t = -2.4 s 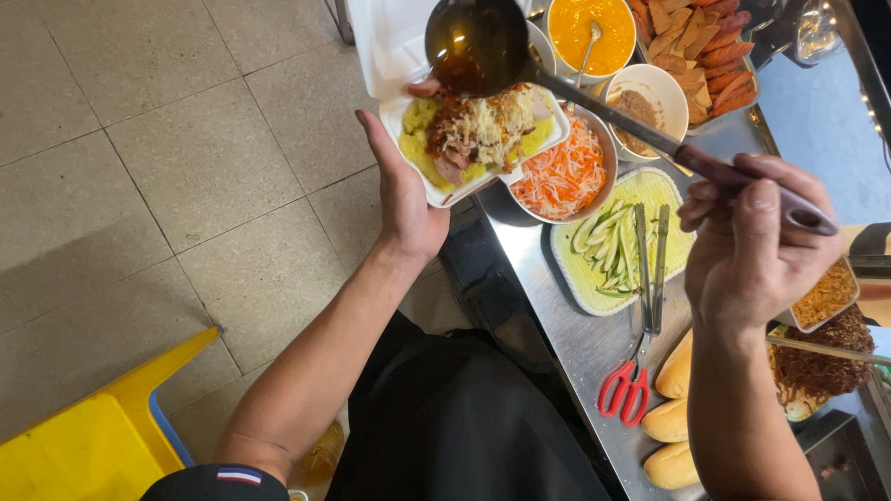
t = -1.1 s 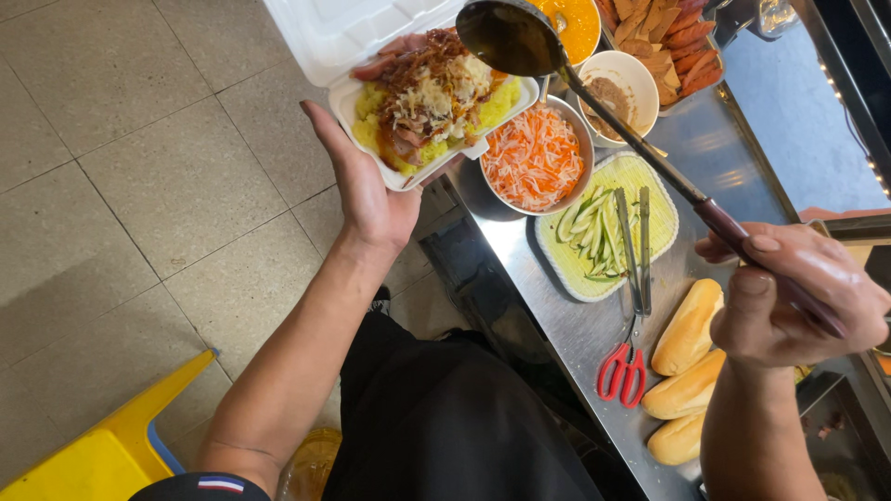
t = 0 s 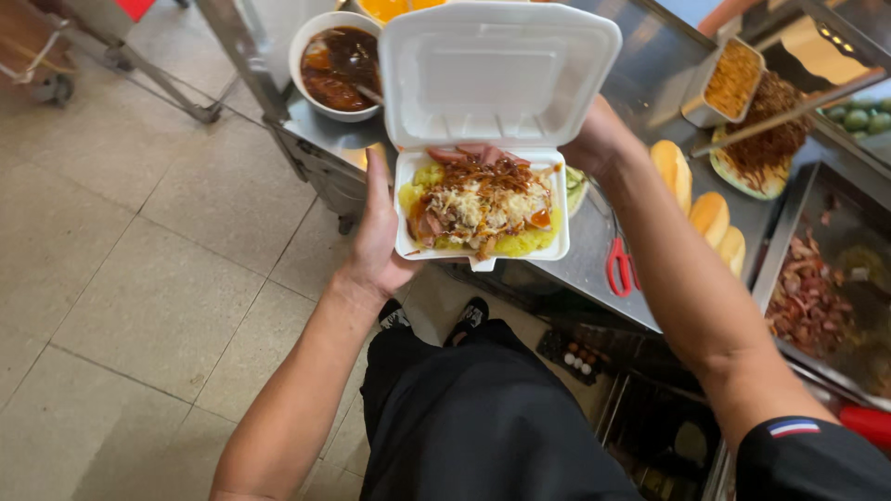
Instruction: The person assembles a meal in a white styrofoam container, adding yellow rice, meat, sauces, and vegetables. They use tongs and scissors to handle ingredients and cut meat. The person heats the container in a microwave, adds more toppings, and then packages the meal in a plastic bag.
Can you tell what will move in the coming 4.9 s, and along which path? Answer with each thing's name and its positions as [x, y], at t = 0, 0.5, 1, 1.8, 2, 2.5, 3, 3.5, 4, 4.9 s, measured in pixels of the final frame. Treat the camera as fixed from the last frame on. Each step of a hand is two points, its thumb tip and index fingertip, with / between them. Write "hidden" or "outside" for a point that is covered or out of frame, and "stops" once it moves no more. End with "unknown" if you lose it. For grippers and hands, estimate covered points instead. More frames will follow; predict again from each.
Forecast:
white styrofoam meal container: [484, 174] [586, 220] [697, 180] [677, 189] [666, 187] [670, 215] [746, 316] [725, 311] [699, 265] [698, 261]
baguette roll: [729, 250] [729, 250] [729, 250] [729, 250] [729, 250] [729, 250] [729, 250] [774, 218] [732, 195] [667, 185]
baguette roll: [709, 218] [709, 218] [709, 218] [709, 218] [709, 218] [709, 218] [709, 218] [688, 188] [672, 168] [706, 181]
left hand: [370, 149]/[457, 149] [538, 111]/[602, 155] [672, 165]/[657, 141] [651, 180]/[650, 149] [636, 169]/[635, 147] [654, 191]/[671, 187] [678, 249]/[670, 250] [685, 273]/[720, 242] [670, 239]/[709, 206] [661, 221]/[647, 230]
right hand: [536, 87]/[511, 87] [645, 192]/[607, 159] [787, 179]/[724, 159] [753, 187]/[716, 164] [732, 186]/[705, 163] [696, 217]/[711, 190] [771, 317]/[761, 302] [756, 317]/[753, 303] [727, 271]/[735, 262] [708, 271]/[730, 264]

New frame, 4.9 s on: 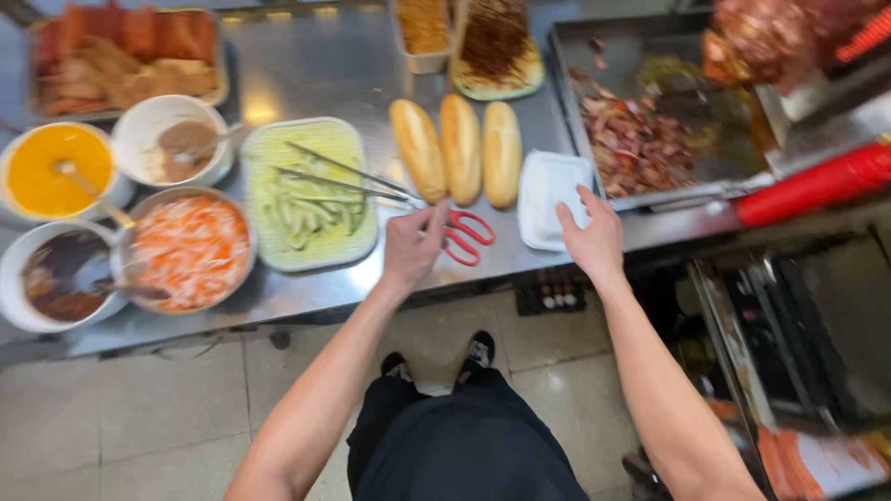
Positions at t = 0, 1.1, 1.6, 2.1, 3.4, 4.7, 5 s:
white styrofoam meal container: [554, 199] hidden hidden [531, 192] stops
translucent plastic carrier bag: hidden hidden hidden hidden [247, 225] [400, 258] [377, 230]
small clear plastic bag: hidden hidden hidden outside [458, 91] [416, 97] [416, 97]
left hand: [444, 208]/[447, 219] outside outside outside [266, 206]/[279, 191] [392, 247]/[396, 240] [363, 219]/[367, 214]
right hand: [557, 207]/[578, 185] outside unknown

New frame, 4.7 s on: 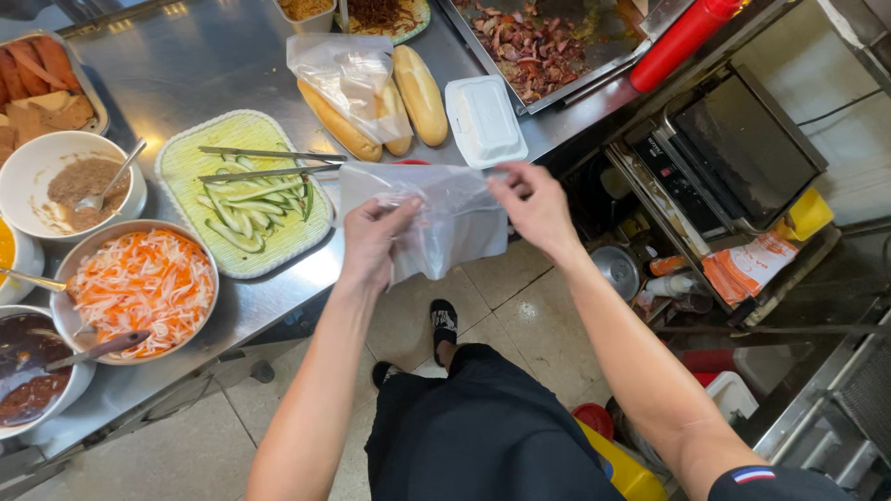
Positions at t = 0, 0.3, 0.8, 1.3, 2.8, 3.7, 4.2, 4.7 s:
white styrofoam meal container: [484, 121] [484, 121] [484, 121] [495, 104] [428, 123] [515, 106] [492, 119] [479, 112]
translucent plastic carrier bag: [425, 216] [395, 198] [438, 120] [422, 128] [433, 120] [522, 135] [503, 139] [488, 126]
baguette roll: [420, 95] [420, 95] [420, 95] [420, 95] [420, 95] [420, 95] [429, 64] [420, 63]
baguette roll: [394, 118] [394, 118] [394, 118] [394, 118] [394, 118] [394, 118] [393, 92] [391, 87]
left hand: [418, 205]/[414, 200] [380, 192]/[377, 189] [423, 137]/[396, 125] [341, 117]/[332, 122] [439, 193]/[436, 174] [477, 172]/[491, 174] [448, 88]/[426, 59] [437, 92]/[428, 67]
right hand: [489, 192]/[492, 176] [461, 187]/[466, 183] [454, 133]/[443, 80] [513, 111]/[525, 94] [452, 146]/[426, 143] [521, 123]/[511, 121] [498, 132]/[492, 139] [493, 121]/[492, 128]

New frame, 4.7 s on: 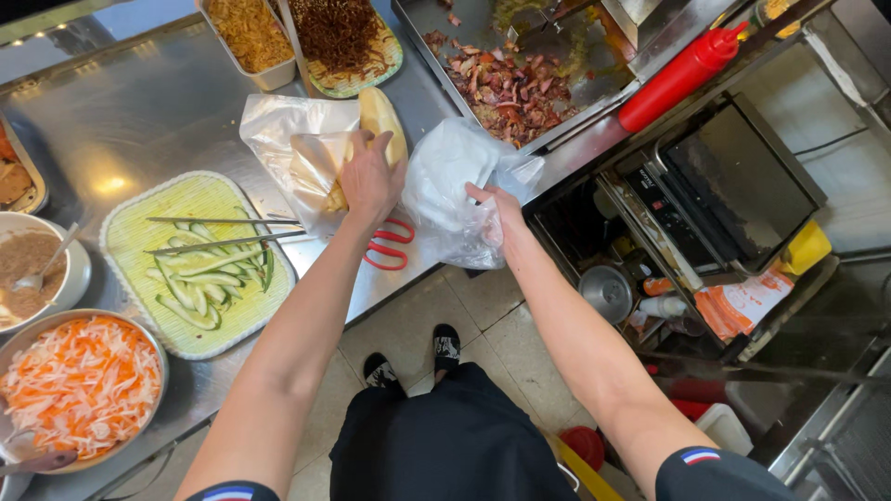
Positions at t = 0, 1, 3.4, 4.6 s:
translucent plastic carrier bag: [462, 192] [463, 194] [463, 194] [437, 181]
baguette roll: [383, 125] [372, 144] stops
baguette roll: [348, 160] [422, 207] stops
left hand: [402, 163]/[390, 136] [700, 213]/[703, 173] outside [470, 227]/[454, 227]
right hand: [468, 184]/[468, 186] [689, 244]/[701, 222] unknown

